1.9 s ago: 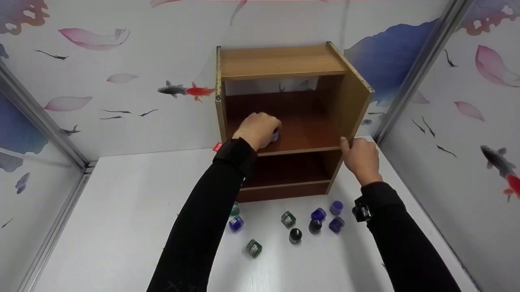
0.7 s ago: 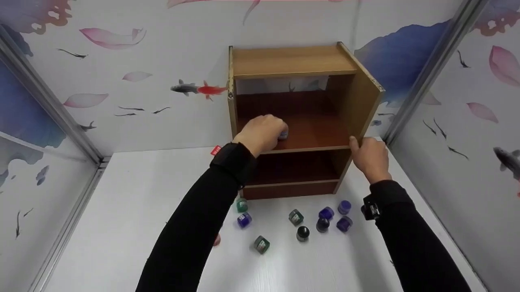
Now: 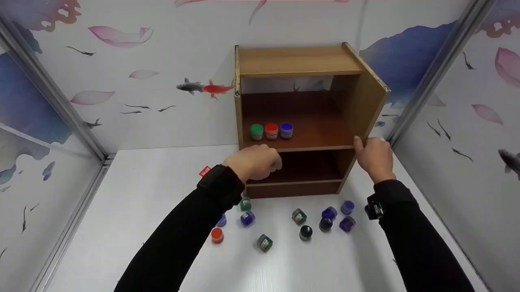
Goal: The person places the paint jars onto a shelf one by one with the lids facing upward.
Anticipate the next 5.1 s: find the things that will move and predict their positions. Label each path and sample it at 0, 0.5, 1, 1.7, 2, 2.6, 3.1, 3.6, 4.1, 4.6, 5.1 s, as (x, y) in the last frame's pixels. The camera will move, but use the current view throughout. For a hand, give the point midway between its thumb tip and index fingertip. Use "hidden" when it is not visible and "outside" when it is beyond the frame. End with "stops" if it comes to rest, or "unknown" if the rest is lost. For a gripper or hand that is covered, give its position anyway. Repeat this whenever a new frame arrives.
light blue paint jar: (221, 220) (221, 220) (221, 220) (221, 220) (222, 220) (222, 219) (222, 218) (221, 217) (221, 214) (223, 212) (228, 209)
left hand: (279, 170) (243, 204) (230, 214) (228, 219) (228, 219) (228, 218) (228, 217) (228, 214) (229, 213) (232, 211) (236, 210)

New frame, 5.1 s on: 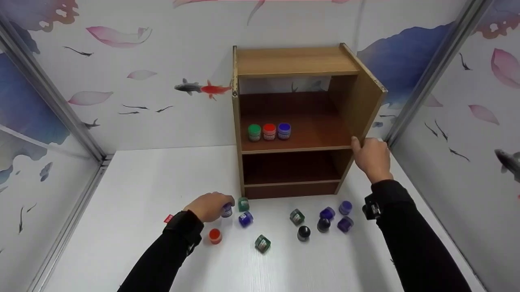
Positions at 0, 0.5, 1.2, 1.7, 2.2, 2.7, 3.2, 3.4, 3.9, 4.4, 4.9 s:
light blue paint jar: (226, 209) (233, 204) (253, 198) (263, 194) (276, 187) (289, 175) (299, 159) (299, 152) (303, 141) (302, 133) (302, 133)
left hand: (234, 210) (240, 205) (261, 199) (270, 195) (283, 187) (295, 177) (304, 160) (304, 154) (308, 144) (311, 133) (309, 131)

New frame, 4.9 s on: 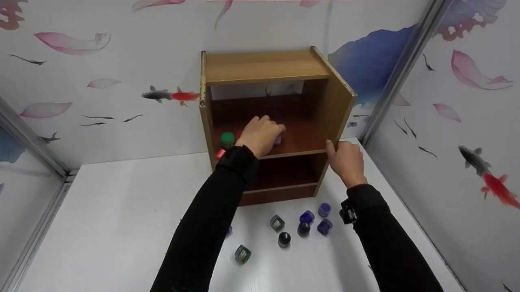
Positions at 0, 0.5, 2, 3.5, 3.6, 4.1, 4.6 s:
left hand: (284, 137) (283, 134) (232, 219) (202, 253) (202, 253) (202, 250) (203, 242)

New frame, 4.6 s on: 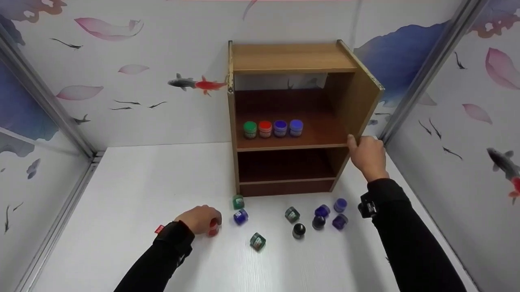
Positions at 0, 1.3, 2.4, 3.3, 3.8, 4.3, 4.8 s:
orange paint jar: (212, 228) (214, 227) (217, 218) (242, 205) (265, 194) (285, 183) (292, 166)
left hand: (220, 227) (224, 227) (228, 221) (251, 209) (273, 198) (291, 188) (300, 171)

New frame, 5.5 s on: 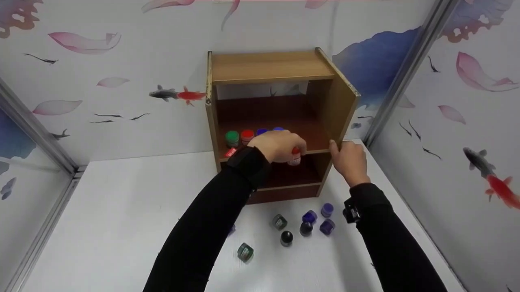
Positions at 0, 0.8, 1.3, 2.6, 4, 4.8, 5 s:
orange paint jar: (294, 157) (297, 135) stops
left hand: (300, 159) (304, 138) (305, 136) (252, 197) (230, 216) (228, 219) (227, 219)

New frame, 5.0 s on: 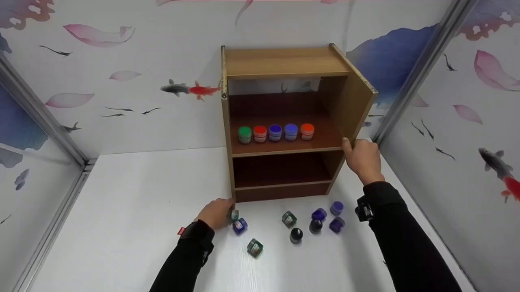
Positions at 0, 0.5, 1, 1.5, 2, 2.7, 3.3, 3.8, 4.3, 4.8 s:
green paint jar: (233, 215) (232, 213) (232, 212) (231, 211) (233, 210) (237, 206) (244, 202) (259, 200) (280, 193) (297, 182)
left hand: (236, 215) (238, 215) (240, 213) (240, 212) (241, 210) (242, 204) (249, 201) (266, 199) (287, 193) (300, 181)

